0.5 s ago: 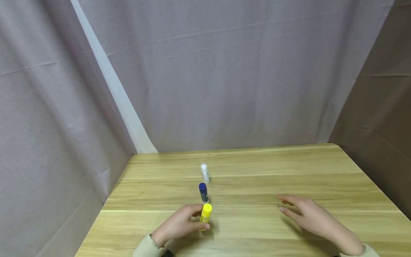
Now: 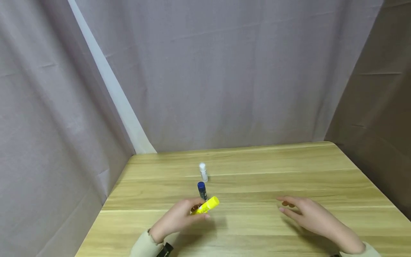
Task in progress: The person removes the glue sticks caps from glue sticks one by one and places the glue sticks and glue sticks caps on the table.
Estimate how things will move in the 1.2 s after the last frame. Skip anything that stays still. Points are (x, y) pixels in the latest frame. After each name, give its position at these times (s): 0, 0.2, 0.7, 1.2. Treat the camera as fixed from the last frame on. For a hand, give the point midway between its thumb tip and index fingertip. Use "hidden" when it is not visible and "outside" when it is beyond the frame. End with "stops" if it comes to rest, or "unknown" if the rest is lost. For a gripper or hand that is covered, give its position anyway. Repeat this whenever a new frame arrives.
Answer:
yellow glue stick: (204, 208) (204, 207) (205, 205) (213, 207)
yellow glue stick cap: (214, 202) (216, 202) (216, 201) (225, 204)
left hand: (215, 214) (216, 212) (216, 209) (223, 211)
right hand: (283, 202) (283, 204) (282, 206) (264, 200)

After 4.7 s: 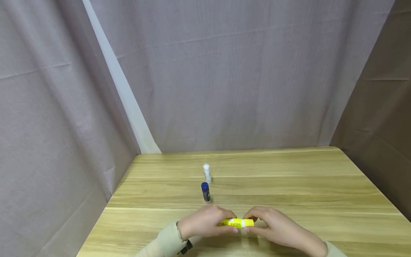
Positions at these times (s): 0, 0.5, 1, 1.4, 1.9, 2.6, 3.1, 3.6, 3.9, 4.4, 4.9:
yellow glue stick: (234, 223) (235, 224) (230, 225) (225, 222) (223, 221) (219, 220) (217, 222) (219, 224) (219, 225) (218, 228) (212, 218)
yellow glue stick cap: (249, 223) (251, 224) (262, 221) (268, 220) (273, 213) (284, 210) (305, 208) (314, 215) stops
left hand: (243, 227) (243, 228) (238, 228) (233, 226) (231, 225) (228, 223) (225, 225) (227, 226) (227, 227) (227, 231) (222, 221)
right hand: (251, 225) (253, 227) (264, 223) (270, 221) (274, 211) (287, 212) (307, 210) (315, 215) (316, 218) (314, 218) (312, 217)

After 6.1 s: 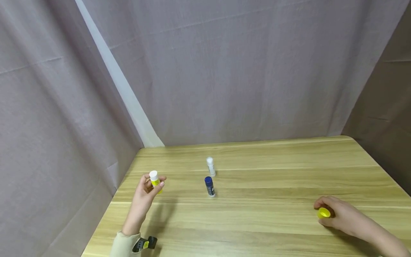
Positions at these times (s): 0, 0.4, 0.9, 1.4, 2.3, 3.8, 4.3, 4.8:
yellow glue stick: (156, 183) (160, 185) (165, 192) (167, 196) (166, 198) (160, 204) stops
left hand: (168, 180) (173, 182) (177, 189) (179, 193) (178, 195) (175, 204) (176, 203) (162, 186)
right hand: (320, 213) (322, 213) (321, 213) (321, 213) (321, 212) (321, 212) (323, 211) (334, 195)

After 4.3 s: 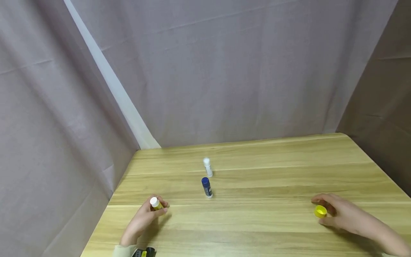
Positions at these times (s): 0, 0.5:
left hand: (173, 205) (159, 188)
right hand: (320, 209) (330, 192)

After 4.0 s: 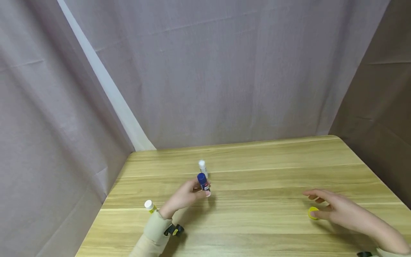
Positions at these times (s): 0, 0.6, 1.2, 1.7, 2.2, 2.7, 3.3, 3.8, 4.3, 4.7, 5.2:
blue glue stick: (205, 187) (198, 179) (219, 183) (224, 188) (230, 191) (231, 193) stops
blue glue stick cap: (202, 177) (203, 171) (227, 181) (231, 187) (238, 190) (240, 193) stops
left hand: (217, 188) (210, 181) (218, 182) (222, 188) (227, 191) (230, 193) (231, 194) (232, 195) stops
right hand: (311, 202) (310, 204) (308, 203) (302, 199) (264, 191) (250, 194) (245, 196) stops

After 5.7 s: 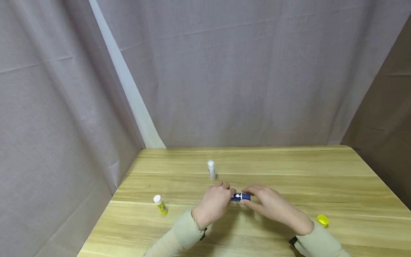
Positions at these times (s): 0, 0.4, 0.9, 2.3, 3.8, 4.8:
blue glue stick: (236, 197) (236, 199) (236, 199) (235, 202) (233, 199) (203, 190)
blue glue stick cap: (247, 197) (246, 199) (247, 199) (246, 203) (251, 202) (274, 193)
left hand: (238, 197) (236, 198) (237, 198) (235, 201) (234, 201) (212, 191)
right hand: (247, 196) (247, 201) (247, 199) (247, 203) (251, 203) (277, 193)

